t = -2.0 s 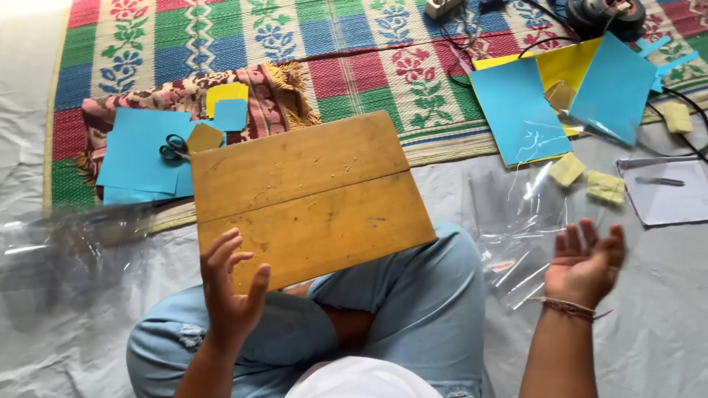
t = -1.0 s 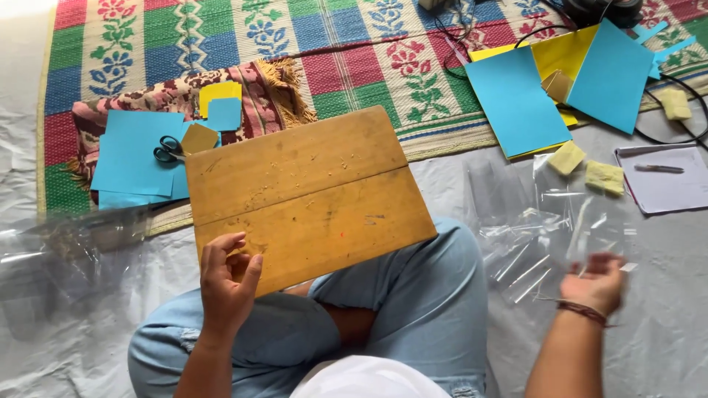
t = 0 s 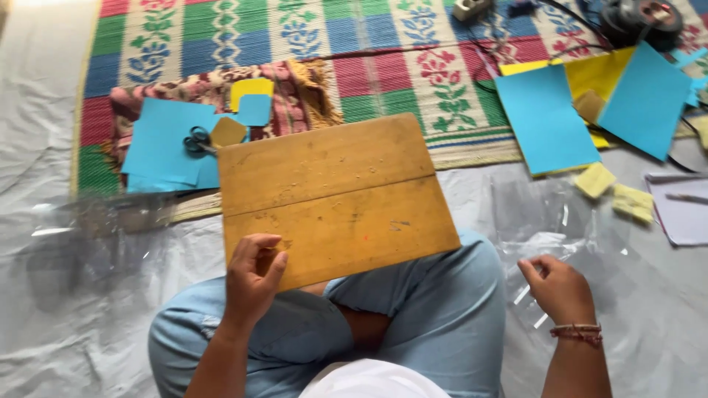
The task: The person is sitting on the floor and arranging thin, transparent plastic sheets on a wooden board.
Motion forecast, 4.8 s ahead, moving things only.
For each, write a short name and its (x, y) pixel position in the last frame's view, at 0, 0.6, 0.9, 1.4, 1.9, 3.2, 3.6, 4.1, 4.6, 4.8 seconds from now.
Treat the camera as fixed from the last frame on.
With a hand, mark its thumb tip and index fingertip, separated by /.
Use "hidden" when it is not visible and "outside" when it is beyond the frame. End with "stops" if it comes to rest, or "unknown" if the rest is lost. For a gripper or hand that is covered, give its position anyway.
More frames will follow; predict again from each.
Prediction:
clear plastic sheet: hidden hidden hidden (126, 236) (233, 189) (322, 217) (318, 232) (306, 217) (306, 213) (326, 219)
left hand: (283, 258)/(279, 242) (155, 265)/(147, 259) (157, 262)/(135, 255) (130, 248)/(119, 245) (180, 204)/(176, 195) (284, 252)/(275, 261) (310, 301)/(313, 239) (292, 243)/(283, 192) (293, 232)/(285, 193) (306, 235)/(287, 198)
right hand: (523, 267)/(526, 273) (354, 290)/(342, 271) (363, 286)/(361, 277) (363, 286)/(355, 279) (360, 282)/(349, 274) (360, 292)/(375, 273) (364, 260)/(366, 240) (382, 243)/(374, 219) (383, 220)/(384, 204) (398, 208)/(398, 190)

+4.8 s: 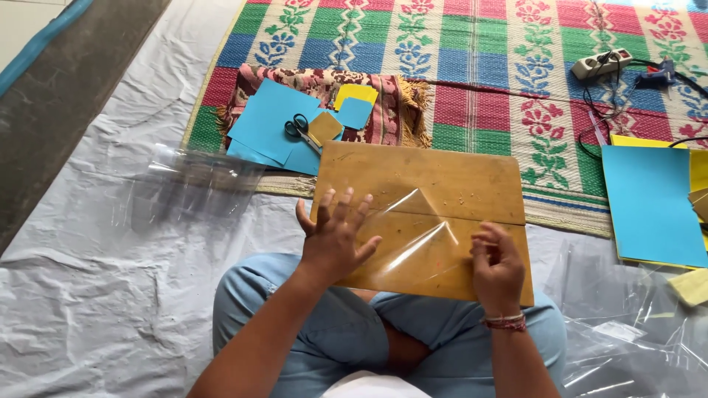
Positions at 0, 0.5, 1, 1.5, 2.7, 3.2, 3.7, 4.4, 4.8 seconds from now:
clear plastic sheet: (400, 230) (416, 241) (420, 240) (427, 239) (402, 230) (411, 237) (409, 237) (412, 245) (408, 246)
left hand: (377, 239)/(369, 199) (390, 267)/(377, 239) (380, 261)/(388, 229) (410, 308)/(421, 253) (384, 241)/(381, 203) (390, 240)/(389, 230) (393, 236)/(389, 238) (394, 242)/(385, 243) (392, 246)/(382, 248)
right hand: (476, 241)/(481, 223) (495, 228)/(513, 206) (454, 238)/(467, 222) (490, 243)/(480, 232) (444, 253)/(477, 211) (450, 245)/(454, 227) (451, 248)/(449, 237) (446, 249)/(453, 251) (444, 253)/(451, 254)

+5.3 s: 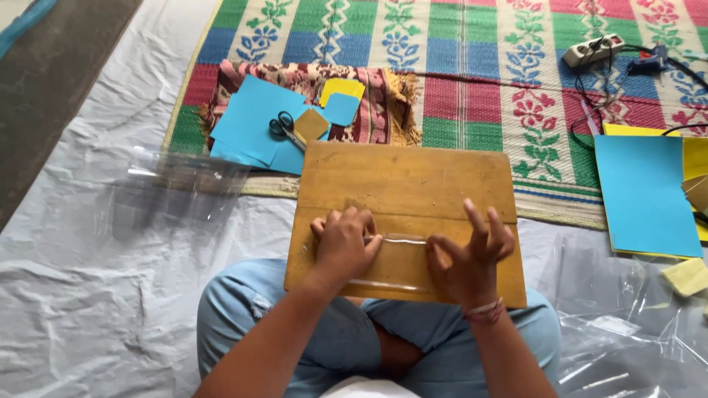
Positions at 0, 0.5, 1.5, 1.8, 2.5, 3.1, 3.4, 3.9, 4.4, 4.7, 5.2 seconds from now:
clear plastic sheet: (396, 241) (397, 248) (399, 254) (397, 242) (402, 254) (402, 248) (408, 227) (408, 229) (405, 232) stops
left hand: (380, 239)/(371, 234) (381, 243)/(377, 243) (393, 263)/(391, 236) (397, 263)/(390, 251) (396, 265)/(379, 230) (394, 267)/(358, 225) (385, 257)/(358, 226) (385, 256)/(378, 240) (385, 260)/(383, 233) (382, 261)/(377, 225) (376, 261)/(377, 233)
right hand: (431, 241)/(434, 242) (424, 259)/(418, 250) (398, 268)/(398, 239) (402, 272)/(399, 257) (399, 261)/(396, 231) (401, 261)/(412, 236) (402, 261)/(418, 238) (392, 260)/(403, 240) (390, 259)/(387, 224) (387, 257)/(387, 223) (387, 264)/(389, 223)

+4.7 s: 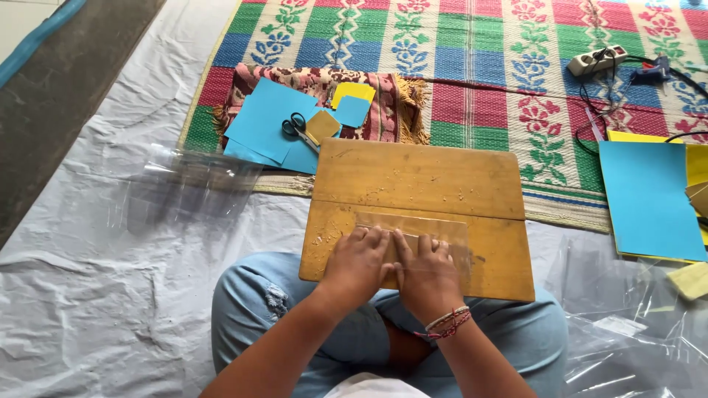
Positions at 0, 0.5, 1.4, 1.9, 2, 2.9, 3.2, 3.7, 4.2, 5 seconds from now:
left hand: (390, 269)/(386, 233) (385, 268)/(386, 241) (382, 277)/(385, 248) (375, 271)/(384, 253) (387, 272)/(382, 252) (362, 266)/(396, 242) (360, 267)/(396, 251) (388, 282)/(388, 259) (387, 277)/(384, 253) (385, 273)/(403, 247)
right hand: (396, 265)/(396, 232) (396, 272)/(398, 232) (392, 272)/(403, 235) (389, 277)/(403, 239) (390, 272)/(405, 238) (391, 270)/(408, 232) (394, 274)/(412, 235) (388, 274)/(407, 235) (406, 280)/(407, 234) (410, 272)/(430, 235)

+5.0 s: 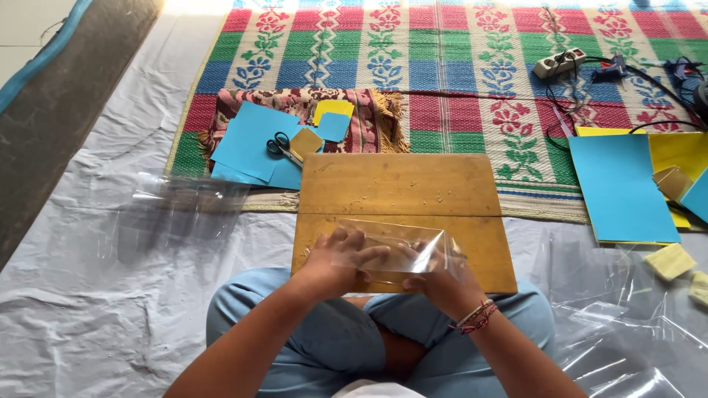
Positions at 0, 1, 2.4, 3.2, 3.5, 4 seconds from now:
clear plastic sheet: (398, 250) (400, 247) (402, 258) (395, 242) (395, 234) (395, 231)
left hand: (366, 278)/(382, 250) (372, 279)/(378, 249) (358, 296)/(365, 258) (361, 245)/(352, 243) (355, 225)/(348, 200) (358, 237)/(352, 202)
right hand: (389, 274)/(407, 238) (429, 281)/(426, 261) (456, 318)/(429, 265) (439, 266)/(447, 229) (439, 263)/(452, 221) (431, 249)/(442, 219)

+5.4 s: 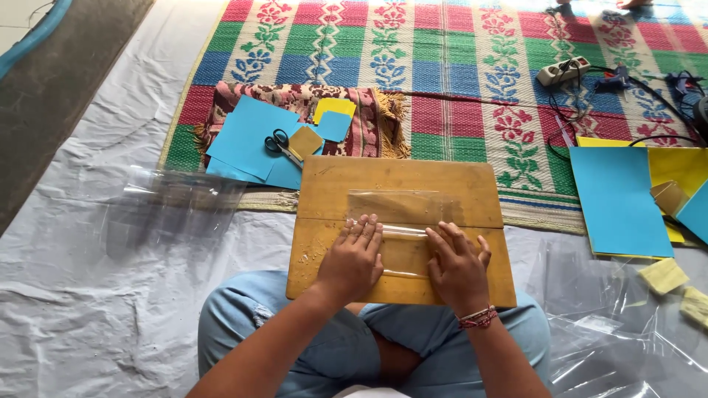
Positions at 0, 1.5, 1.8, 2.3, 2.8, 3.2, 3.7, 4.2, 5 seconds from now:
left hand: (377, 256)/(381, 226) (377, 264)/(381, 239) (377, 265)/(379, 240) (365, 242)/(342, 219) (366, 249)/(354, 213) (365, 248)/(356, 226) (366, 244)/(350, 213) (361, 248)/(357, 211) (359, 236)/(336, 226)
right hand: (435, 257)/(425, 229) (425, 261)/(413, 237) (425, 260)/(413, 238) (427, 261)/(418, 237) (429, 268)/(414, 238) (430, 268)/(411, 237) (429, 261)/(419, 237) (423, 260)/(416, 233) (424, 271)/(411, 236)

